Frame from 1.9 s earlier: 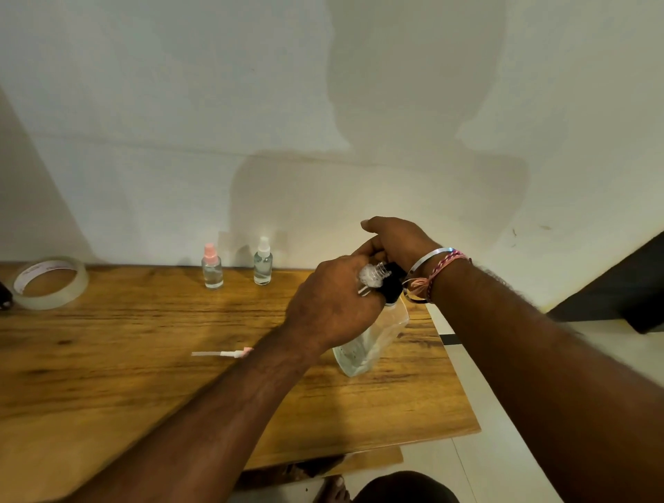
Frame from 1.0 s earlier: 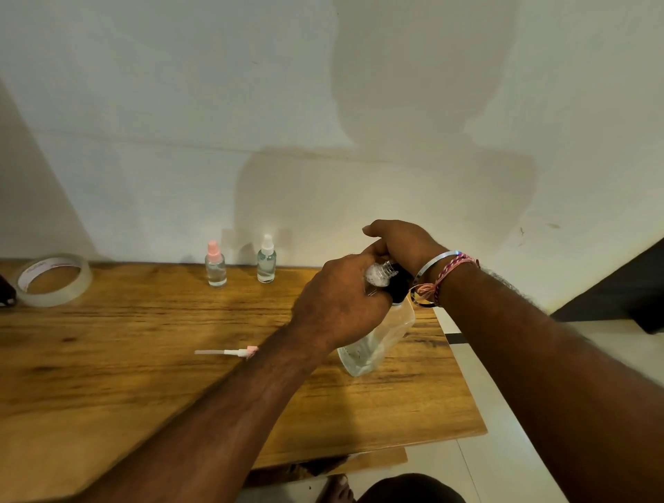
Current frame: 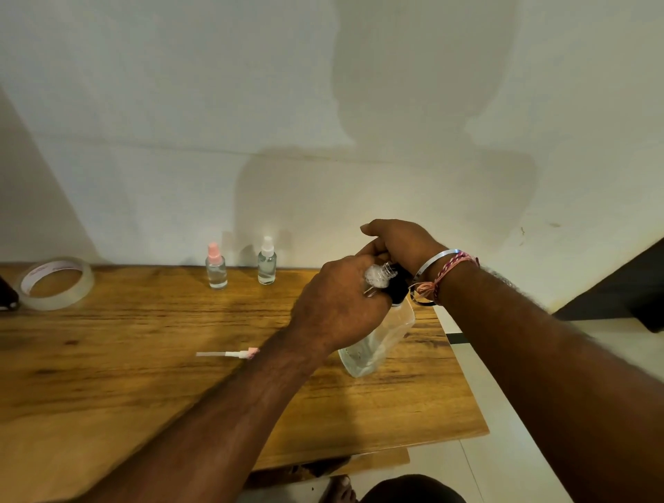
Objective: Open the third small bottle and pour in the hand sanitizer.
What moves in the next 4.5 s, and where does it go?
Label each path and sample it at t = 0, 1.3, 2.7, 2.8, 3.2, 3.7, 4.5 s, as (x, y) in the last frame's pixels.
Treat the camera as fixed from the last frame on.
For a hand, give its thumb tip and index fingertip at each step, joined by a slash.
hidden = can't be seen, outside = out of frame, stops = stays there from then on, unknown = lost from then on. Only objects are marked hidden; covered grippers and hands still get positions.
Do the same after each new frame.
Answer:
right hand: (363, 230)/(358, 260) (363, 234)/(358, 259) (365, 231)/(359, 259) (367, 230)/(361, 258) (369, 235)/(362, 256) (372, 239)/(363, 257) (368, 235)/(363, 255)

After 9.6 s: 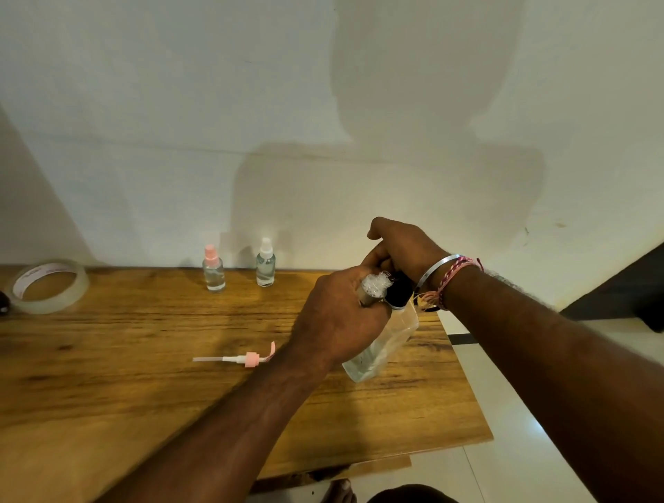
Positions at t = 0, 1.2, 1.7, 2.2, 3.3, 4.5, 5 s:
small clear bottle: (372, 287) (377, 290) (376, 288) (376, 290) (376, 290) (353, 308) (331, 371)
left hand: (388, 300)/(392, 291) (394, 299)/(393, 287) (394, 296)/(391, 291) (393, 301)/(394, 289) (390, 300)/(394, 295) (372, 319)/(370, 275) (347, 387)/(359, 353)
right hand: (371, 232)/(358, 264) (373, 233)/(361, 264) (375, 231)/(361, 265) (374, 230)/(359, 264) (377, 225)/(361, 269) (432, 250)/(408, 265) (420, 367)/(407, 368)

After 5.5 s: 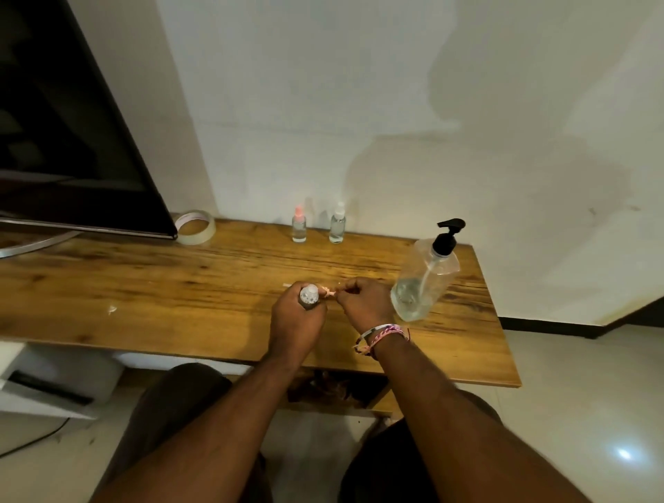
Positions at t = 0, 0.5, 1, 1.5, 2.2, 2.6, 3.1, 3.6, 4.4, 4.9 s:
small clear bottle: (308, 297) (308, 284) (310, 269) (318, 274) (322, 276) stops
pink pump cap with tube: (325, 291) (330, 293) (342, 259) (351, 251) (355, 244) (343, 251) (338, 256) (337, 259) (332, 260) (331, 258)
left hand: (321, 306)/(326, 291) (323, 293)/(323, 282) (325, 275)/(326, 264) (330, 280)/(332, 269) (336, 282)/(337, 272) (337, 279)/(338, 266) (342, 275)/(340, 263) (342, 270)/(340, 256) (338, 266)/(338, 258) (336, 264)/(341, 264)
right hand: (334, 295)/(332, 294) (326, 292)/(329, 285) (337, 263)/(341, 250) (341, 251)/(343, 245) (343, 244)/(343, 244) (331, 247)/(330, 247) (328, 247)/(326, 256) (324, 253)/(324, 260) (322, 266)/(326, 250) (324, 266)/(331, 259)

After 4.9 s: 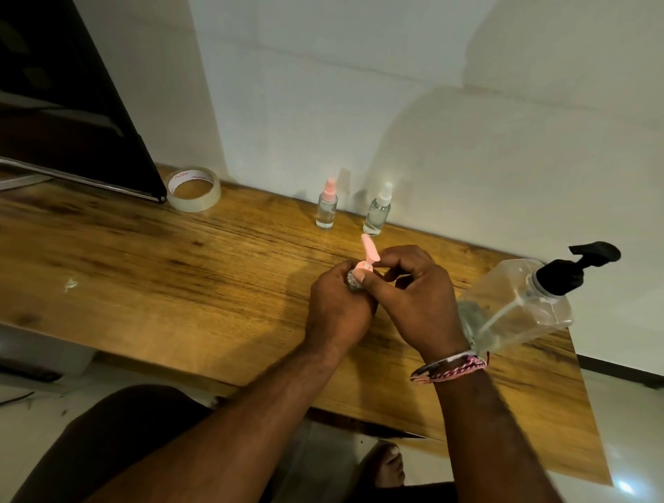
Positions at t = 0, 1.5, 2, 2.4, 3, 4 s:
small clear bottle: (355, 281) (361, 283) (351, 296) (366, 279) (366, 274) (328, 253)
pink pump cap with tube: (366, 259) (370, 259) (369, 257) (379, 249) (380, 246) (336, 226)
left hand: (373, 269)/(381, 271) (378, 275)/(383, 274) (377, 312)/(367, 315) (380, 285)/(384, 296) (383, 277)/(384, 280) (337, 253)/(318, 228)
right hand: (358, 273)/(370, 264) (364, 272)/(369, 255) (367, 268)/(354, 255) (372, 258)/(361, 253) (372, 253)/(362, 247) (322, 266)/(329, 241)

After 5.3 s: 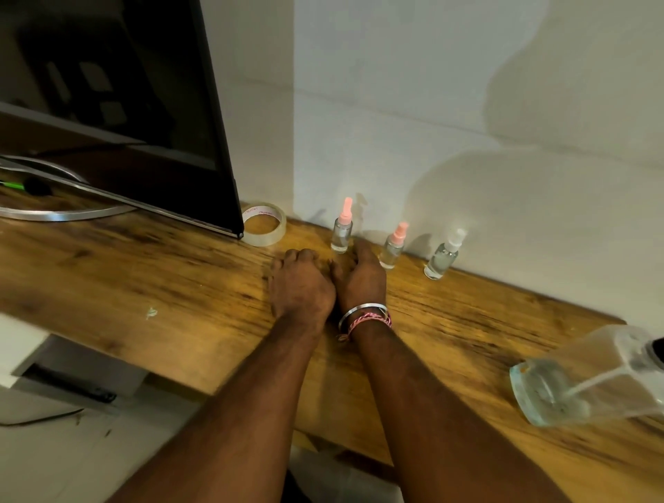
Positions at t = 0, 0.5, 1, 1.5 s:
large sanitizer bottle with black pump: (591, 378) (591, 378) (591, 378) (548, 293)
left hand: (329, 262)/(312, 253) (417, 377)/(418, 362) (561, 416)/(524, 371) (494, 334)/(493, 304)
right hand: (330, 262)/(349, 243) (428, 385)/(434, 363) (562, 405)/(587, 415) (508, 321)/(539, 318)

